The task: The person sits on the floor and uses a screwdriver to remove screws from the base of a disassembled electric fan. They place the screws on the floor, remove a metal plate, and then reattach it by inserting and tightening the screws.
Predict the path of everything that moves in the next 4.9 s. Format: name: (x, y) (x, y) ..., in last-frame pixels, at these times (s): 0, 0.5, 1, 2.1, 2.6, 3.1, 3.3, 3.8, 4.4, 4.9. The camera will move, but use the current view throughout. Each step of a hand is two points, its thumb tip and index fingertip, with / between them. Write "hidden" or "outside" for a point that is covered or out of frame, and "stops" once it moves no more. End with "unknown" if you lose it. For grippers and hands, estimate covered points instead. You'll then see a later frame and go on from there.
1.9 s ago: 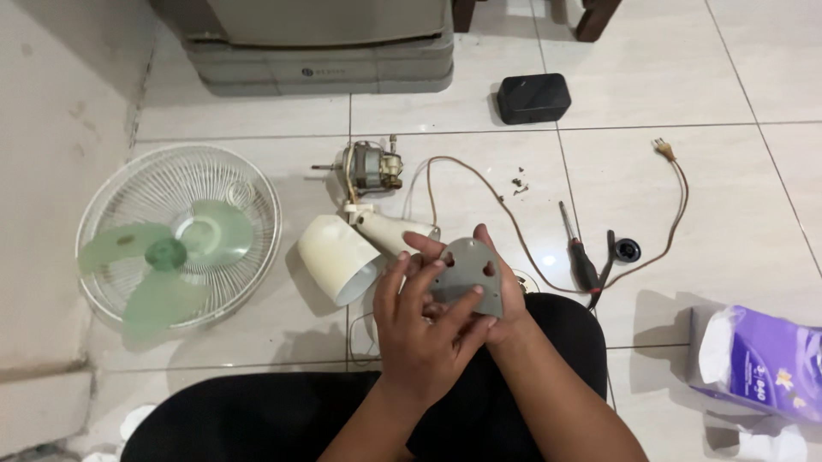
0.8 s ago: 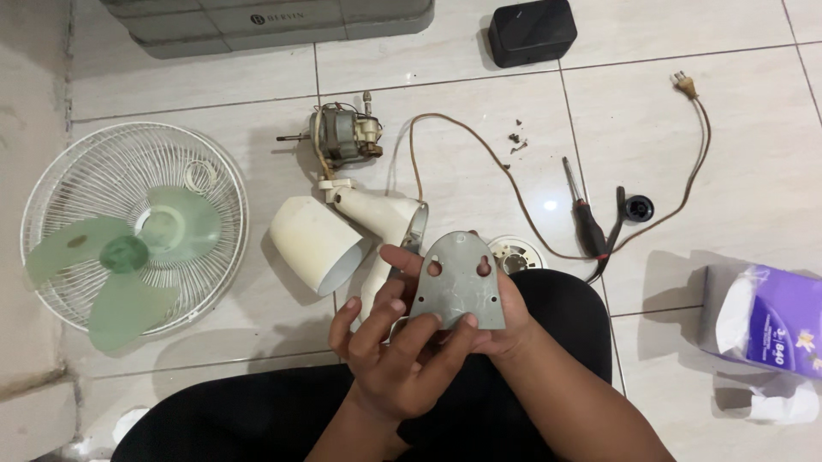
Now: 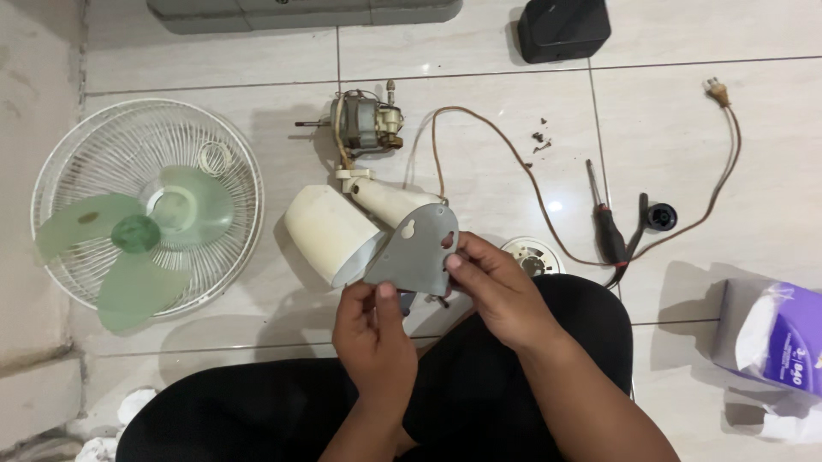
grey metal mounting plate: (416, 253) (462, 235) (505, 195) (375, 197) (379, 209) (385, 211) (384, 215) (376, 217) (379, 224) (379, 225)
cream fan base with attached motor: (396, 212) (396, 212) (421, 236) (383, 267) (379, 265) (385, 265) (379, 269) (369, 265) stops
left hand: (390, 288)/(392, 283) (445, 278)/(448, 266) (436, 265)/(399, 218) (376, 253)/(348, 202) (374, 253)/(349, 205) (381, 257)/(353, 204) (372, 248)/(356, 211) (368, 242)/(349, 199) stops
right hand: (453, 257)/(430, 246) (485, 229)/(470, 225) (525, 203)/(524, 175) (393, 193)/(385, 156) (391, 203)/(390, 164) (381, 230)/(393, 182) (376, 235)/(389, 184) (379, 238)/(386, 183) (396, 208)/(389, 191) (398, 210)/(393, 194)

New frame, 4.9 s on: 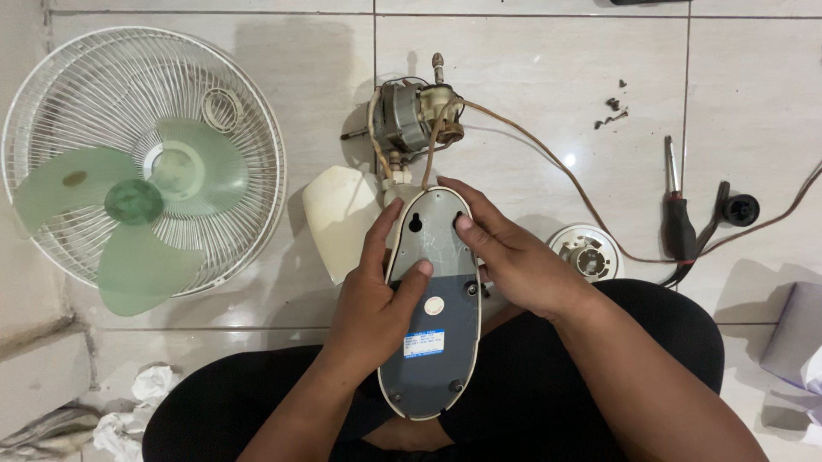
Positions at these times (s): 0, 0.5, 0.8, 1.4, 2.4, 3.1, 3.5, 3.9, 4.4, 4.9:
grey metal mounting plate: (433, 236) (423, 230) (416, 235) (406, 245) (406, 248) (401, 247) (407, 245) (404, 247) (405, 244) (411, 254)
cream fan base with attached motor: (432, 304) (427, 302) (421, 298) (416, 301) (417, 305) (414, 305) (419, 304) (417, 305) (417, 303) (420, 309)
left hand: (429, 263)/(395, 199) (418, 258)/(386, 199) (408, 259)/(376, 204) (402, 269)/(366, 216) (402, 273)/(364, 221) (398, 271)/(359, 222) (403, 270)/(365, 219) (400, 273)/(364, 220) (402, 272)/(367, 220) (405, 278)/(369, 226)
right hand: (461, 221)/(445, 186) (513, 191)/(508, 146) (655, 31)/(649, 35) (613, 128)/(616, 98) (608, 132)/(617, 129) (613, 110)/(618, 108) (586, 113)/(587, 108) (607, 126)/(607, 115) (590, 121)/(588, 112) (623, 82)/(630, 73)

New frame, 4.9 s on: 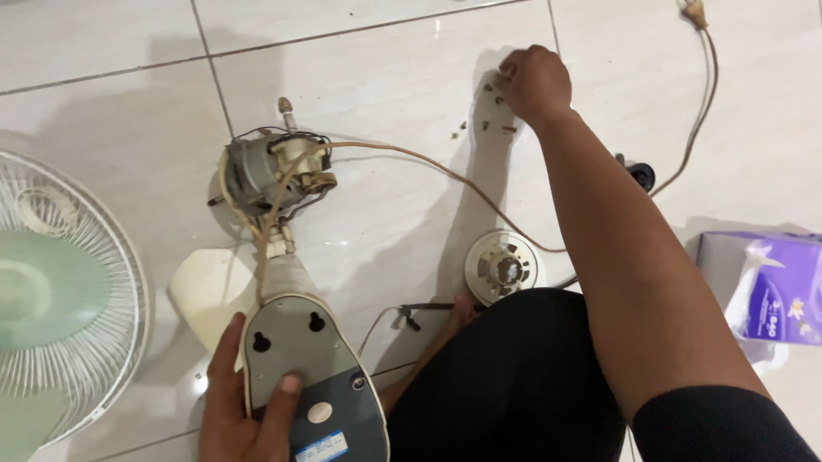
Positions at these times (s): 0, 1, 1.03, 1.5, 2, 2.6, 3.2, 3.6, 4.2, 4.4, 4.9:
grey metal mounting plate: (295, 341) (299, 315) (299, 314) (275, 316) (270, 316) (302, 318) (311, 319) (316, 322) (317, 325) (310, 328) (316, 322)
cream fan base with attached motor: (317, 408) (317, 398) (316, 395) (305, 403) (297, 404) (314, 395) (316, 398) (323, 400) (323, 400) (317, 406) (320, 400)
red and black screwdriver: hidden (589, 183) (589, 183) (589, 183) (589, 183) (589, 183) (671, 179) (452, 428) (433, 415) (444, 414) (462, 379)
small screw: (503, 74) (311, 335) (310, 334) (257, 357) (251, 360) (270, 350) (288, 341) (295, 343) (296, 346) (294, 350) (300, 337)
left hand: (291, 377)/(236, 321) (301, 357)/(252, 280) (300, 359)/(251, 281) (295, 363)/(240, 284) (288, 365)/(237, 284) (302, 356)/(260, 274) (306, 358)/(266, 280) (314, 357)/(269, 282) (314, 362)/(268, 282) (311, 362)/(259, 282) (313, 355)/(288, 308)
right hand: (502, 76)/(507, 66) (330, 338)/(321, 325) (325, 338)/(318, 325) (278, 364)/(258, 357) (267, 362)/(242, 351) (604, 146)/(609, 126) (688, 235)/(689, 202) outside/(488, 418) (474, 448)/(473, 402) (486, 447)/(483, 400) (508, 406)/(492, 367)

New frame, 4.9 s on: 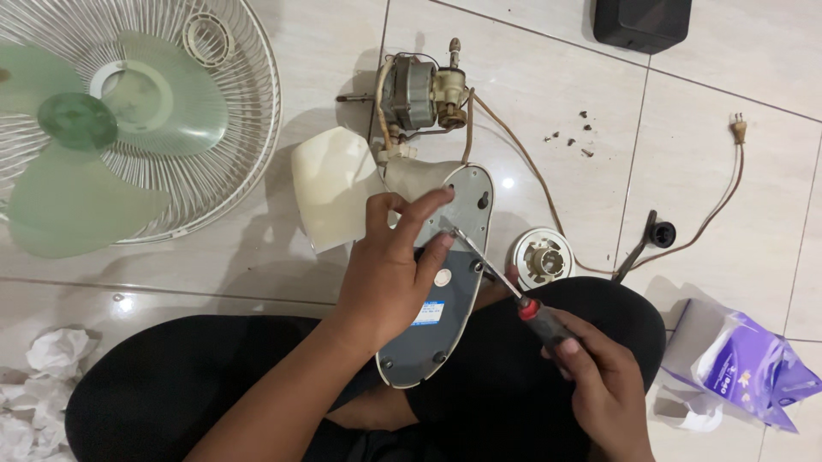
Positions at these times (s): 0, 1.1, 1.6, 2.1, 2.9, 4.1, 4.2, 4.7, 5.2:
red and black screwdriver: (532, 311) (551, 308) (557, 301) (564, 300) (569, 301) (585, 297) (579, 298) (577, 297) (572, 297)
left hand: (446, 242)/(445, 195) (447, 241)/(446, 227) (447, 240)/(448, 228) (447, 240)/(447, 230) (447, 241)/(449, 229) (449, 242)/(435, 186) (448, 242)/(437, 187) (452, 242)/(443, 188) (454, 243)/(449, 190)
right hand: (566, 339)/(550, 313) (585, 340)/(586, 306) (590, 333)/(599, 296) (593, 339)/(606, 302) (601, 338)/(609, 301) (629, 357)/(620, 318) (627, 362)/(617, 319) (627, 358)/(611, 317) (627, 355)/(607, 324)

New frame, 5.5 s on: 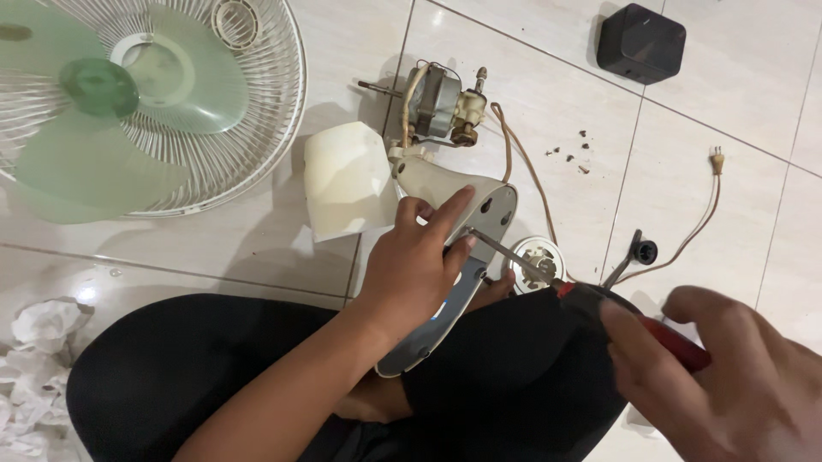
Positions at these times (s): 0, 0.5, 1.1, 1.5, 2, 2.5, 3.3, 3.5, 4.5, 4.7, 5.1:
right hand: (621, 366)/(613, 318) (623, 369)/(625, 332) (618, 387)/(639, 327) (612, 383)/(620, 345) (622, 371)/(648, 316) (613, 367)/(626, 321) (617, 374)/(643, 331) (621, 372)/(651, 326) (610, 375)/(632, 336) (609, 387)/(619, 353) (620, 364)/(640, 309)

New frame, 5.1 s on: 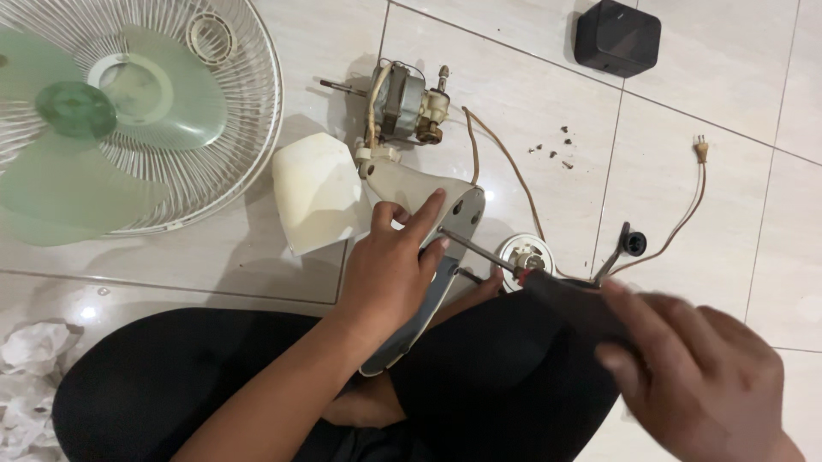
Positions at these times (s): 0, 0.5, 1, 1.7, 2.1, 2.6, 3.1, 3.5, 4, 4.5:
grey metal mounting plate: (461, 222) (465, 228) (463, 226) (458, 227) (460, 225) (449, 230) (434, 213) (444, 218) (437, 213) (434, 221)
red and black screwdriver: (550, 291) (534, 315) (545, 293) (534, 303) (550, 302) (620, 229) (603, 233) (644, 240) stops
small screw: (441, 230) (445, 237) (442, 234) (438, 234) (438, 233) (424, 235) (406, 222) (414, 226) (407, 218) (404, 228)
left hand: (445, 246)/(441, 198) (446, 249)/(445, 200) (445, 247)/(444, 200) (442, 245)/(441, 201) (442, 245)/(441, 198) (430, 252)/(423, 202) (419, 237)/(405, 183) (429, 238)/(411, 187) (423, 236)/(403, 184) (438, 247)/(411, 168)
right hand: (594, 358)/(607, 302) (565, 370)/(582, 338) (587, 339)/(609, 297) (555, 347)/(569, 316) (570, 345)/(586, 316) (624, 236)/(612, 231) (573, 247)/(603, 228) (460, 272)/(489, 213) (450, 254)/(464, 216) (453, 275)/(459, 226)

